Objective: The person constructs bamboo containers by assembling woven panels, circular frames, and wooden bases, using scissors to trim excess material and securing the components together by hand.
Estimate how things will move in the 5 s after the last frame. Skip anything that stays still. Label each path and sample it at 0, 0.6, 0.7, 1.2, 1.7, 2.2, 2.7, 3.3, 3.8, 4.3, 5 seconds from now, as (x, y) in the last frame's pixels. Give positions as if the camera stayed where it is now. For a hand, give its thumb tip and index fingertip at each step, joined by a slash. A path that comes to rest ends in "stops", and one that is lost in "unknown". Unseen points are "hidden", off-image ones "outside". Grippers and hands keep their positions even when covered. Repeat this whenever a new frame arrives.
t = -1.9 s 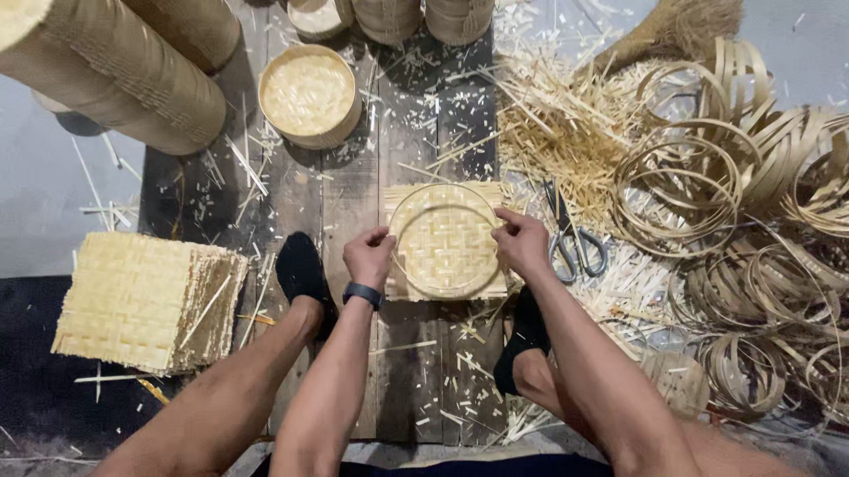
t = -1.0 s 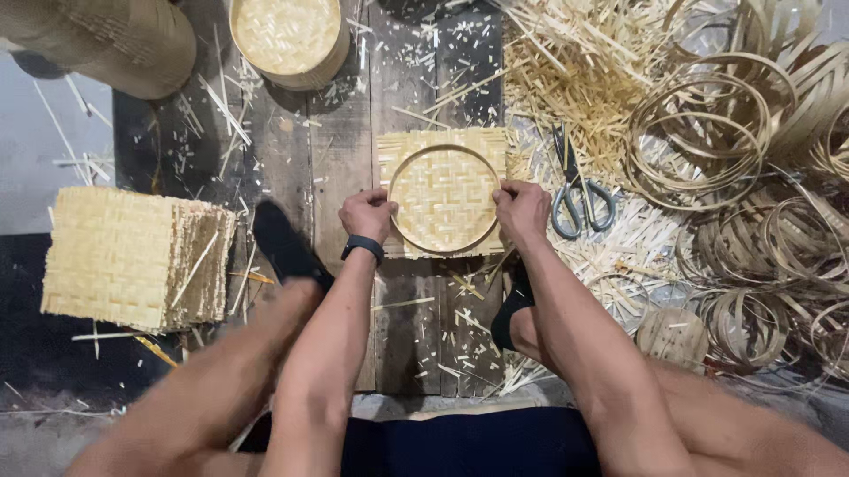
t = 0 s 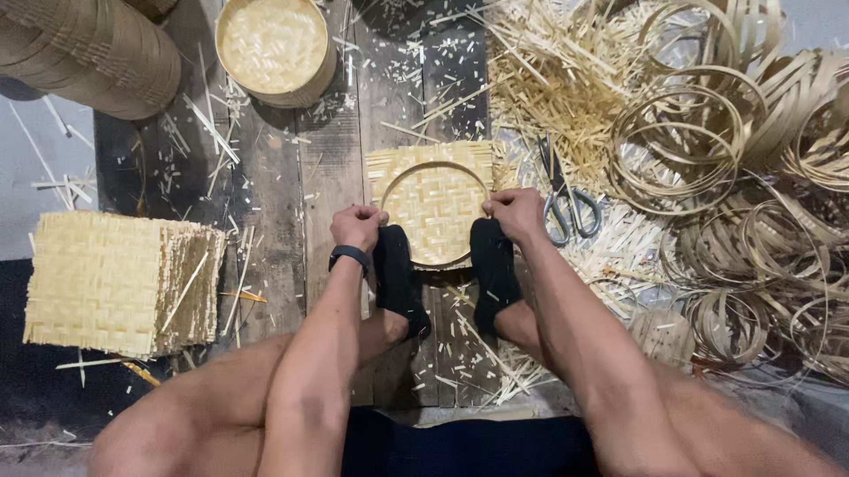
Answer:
thin bamboo ring: (435, 215) (450, 195) (446, 197) (434, 201) (431, 202) (432, 204) (434, 210) (429, 215) (432, 220) (440, 213) (445, 204)
woven bamboo panel: (434, 209) (450, 188) (448, 187) (434, 201) (431, 201) (431, 204) (434, 211) (427, 217) (432, 217) (442, 214) (447, 202)
large gray-handled scissors: (562, 196) (562, 196) (562, 196) (562, 196) (562, 196) (562, 196) (562, 196) (562, 196) (562, 196) (562, 196) (566, 235)
left hand: (382, 215)/(374, 214) (430, 154)/(429, 144) (429, 154)/(427, 147) (424, 147)/(422, 148) (424, 145)/(418, 148) (425, 147)/(420, 157) (407, 157)/(391, 144) (379, 184)/(376, 200) (393, 200)/(387, 202) (440, 245)/(446, 233) (461, 213)/(440, 169)
right hand: (486, 205)/(493, 200) (412, 257)/(417, 210) (411, 255)/(413, 209) (436, 153)/(435, 140) (442, 146)/(445, 144) (453, 138)/(455, 169) (414, 134)/(421, 156) (390, 156)/(409, 166) (482, 125)/(489, 127) (573, 236)/(581, 240) (552, 264)/(565, 268)

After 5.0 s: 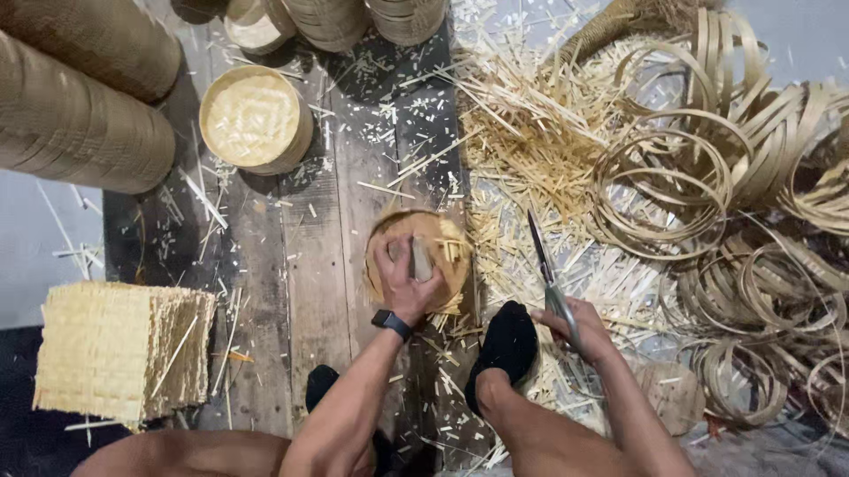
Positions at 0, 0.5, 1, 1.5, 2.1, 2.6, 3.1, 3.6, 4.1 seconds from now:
large gray-handled scissors: (550, 285) (527, 275) (516, 258) (508, 264) (497, 251) (491, 246) (486, 249) (489, 248) (483, 245)
left hand: (436, 269)/(409, 230) (433, 274)/(421, 231) (410, 286)/(428, 243) (415, 289)/(418, 239) (441, 283)/(419, 230) (429, 297)/(430, 241) (444, 277)/(406, 238) (435, 283)/(413, 237) (427, 294)/(427, 243)
right hand: (536, 316)/(551, 319) (487, 284)/(491, 280) (491, 284)/(500, 290) (489, 286)/(508, 300) (506, 261)/(523, 255) (498, 258)/(521, 246) (496, 262)/(521, 248) (491, 264)/(523, 255) (498, 261)/(520, 253)

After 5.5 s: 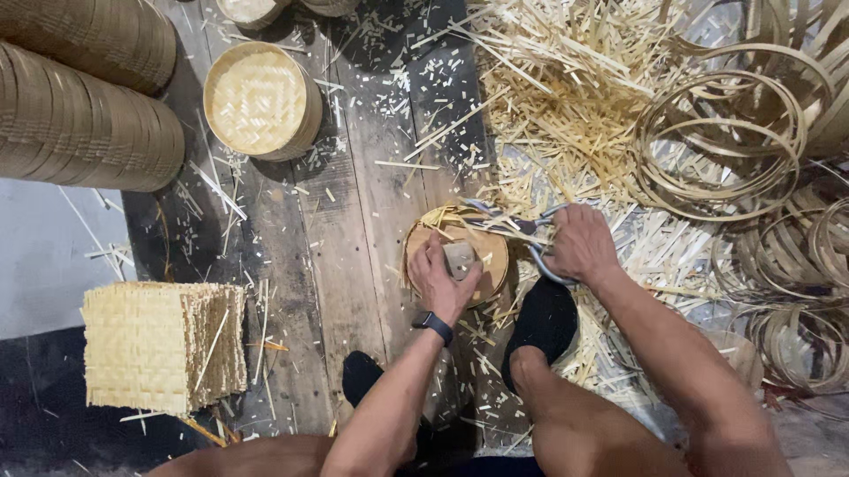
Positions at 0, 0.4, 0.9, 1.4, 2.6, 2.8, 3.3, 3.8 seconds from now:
large gray-handled scissors: (524, 229) (532, 230) (534, 229) (537, 229) (512, 229) (526, 233) (528, 234) (593, 209)
left hand: (479, 265)/(433, 229) (481, 264)/(434, 228) (478, 267)/(428, 227) (469, 285)/(443, 225) (460, 279)/(447, 226) (453, 285)/(455, 231) (449, 290)/(467, 243) (454, 229)/(441, 213)
right hand: (538, 249)/(563, 224) (555, 248)/(563, 234) (545, 249)/(569, 234) (547, 245)/(569, 230) (538, 245)/(550, 225) (545, 249)/(563, 232) (548, 241)/(557, 236) (545, 248)/(554, 235)

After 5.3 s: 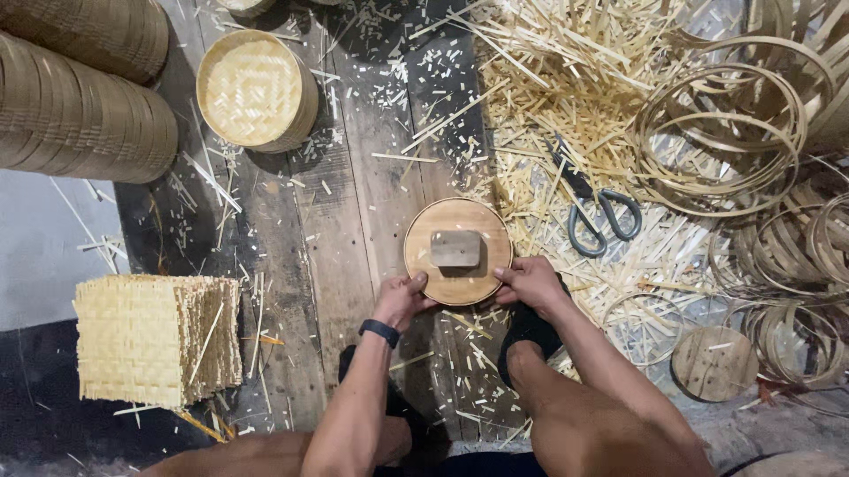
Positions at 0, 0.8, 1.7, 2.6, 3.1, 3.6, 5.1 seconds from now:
thin bamboo ring: (458, 252) (449, 245) (462, 227) (368, 228) (369, 237) (442, 252) (435, 244)
woven bamboo panel: hidden hidden hidden (368, 228) (369, 237) (442, 252) (435, 244)
round wooden mold with block handle: (458, 252) (449, 245) (469, 227) (492, 250) (478, 268) (435, 245) (435, 245)
left hand: (421, 272)/(428, 275) (433, 275)/(437, 270) (440, 204)/(441, 194) (303, 197)/(321, 205) (303, 195)/(327, 195) (398, 198)/(400, 199) (454, 304)/(468, 274)
right hand: (495, 268)/(494, 275) (484, 266)/(483, 270) (460, 257)/(477, 237) (502, 271)/(504, 241) (524, 300)/(519, 256) (498, 249)/(498, 237) (507, 270)/(499, 281)

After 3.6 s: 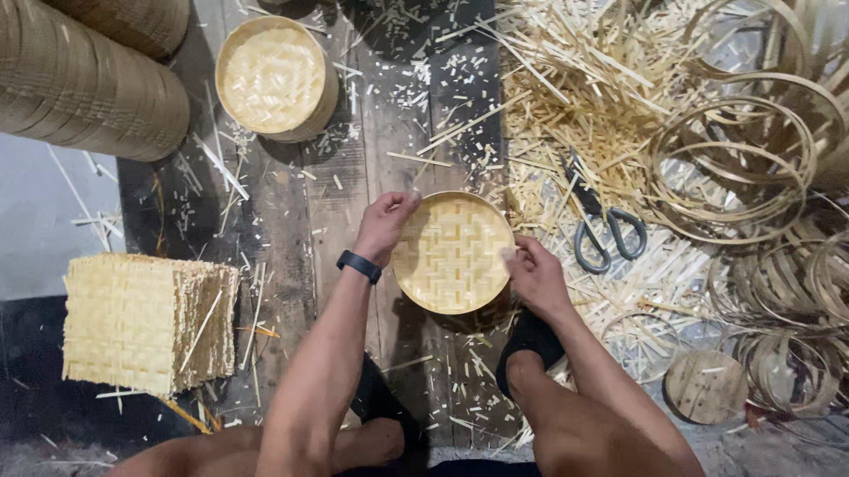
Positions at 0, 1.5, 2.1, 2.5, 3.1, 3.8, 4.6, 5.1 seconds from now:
thin bamboo ring: (452, 253) (446, 245) (254, 52) (263, 63) (257, 60) (258, 60) (288, 68) (294, 71)
woven bamboo panel: (452, 253) (446, 245) (254, 52) (263, 63) (257, 60) (258, 60) (288, 68) (294, 71)
left hand: (413, 195)/(414, 197) (459, 306)/(476, 278) (284, 115)/(291, 105) (286, 128)/(295, 109) (282, 122)/(290, 107) (271, 111)/(271, 92) (210, 80)/(214, 75) (205, 69)/(219, 68)
right hand: (508, 255)/(509, 243) (515, 277)/(505, 287) (522, 292)/(522, 291) (521, 291)/(521, 291) (521, 290)/(522, 290) (521, 290)/(523, 288) (318, 16)/(335, 4) (320, 39)/(321, 38)

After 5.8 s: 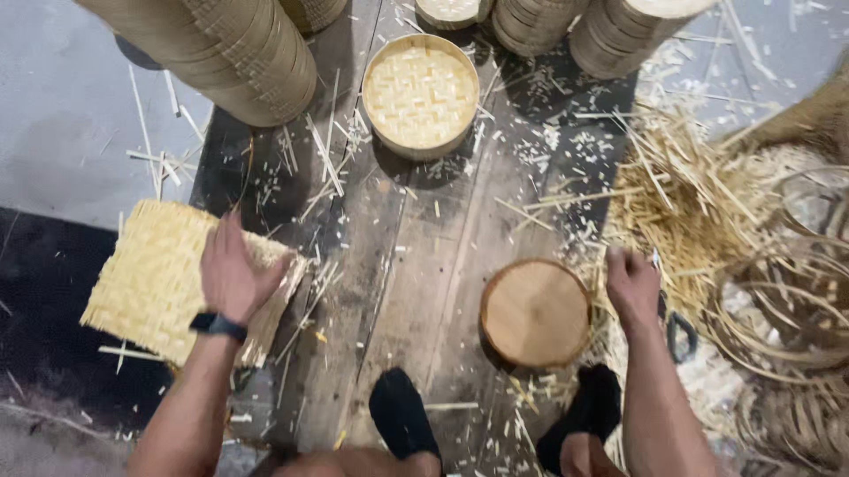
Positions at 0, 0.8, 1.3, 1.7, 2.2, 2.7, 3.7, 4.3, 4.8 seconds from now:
woven bamboo panel: (157, 280) (212, 307) (182, 314) (546, 361) (533, 325) (538, 323) (555, 322) stops
thin bamboo ring: hidden hidden hidden hidden hidden hidden hidden outside (675, 329)
left hand: (286, 255)/(232, 215) (282, 348)/(275, 333) (180, 357)/(179, 353) (508, 390)/(522, 383) (470, 301)/(458, 296) (473, 304)/(460, 295) (504, 353)/(500, 353) (550, 415)/(548, 412) (637, 332)/(643, 335)
right hand: (600, 250)/(596, 255) (533, 382)/(525, 391) (589, 368)/(580, 373) (603, 335)/(582, 329) (569, 332)/(576, 324) (571, 324)/(580, 324) (576, 314)/(588, 314) outside (689, 346)/(700, 347)

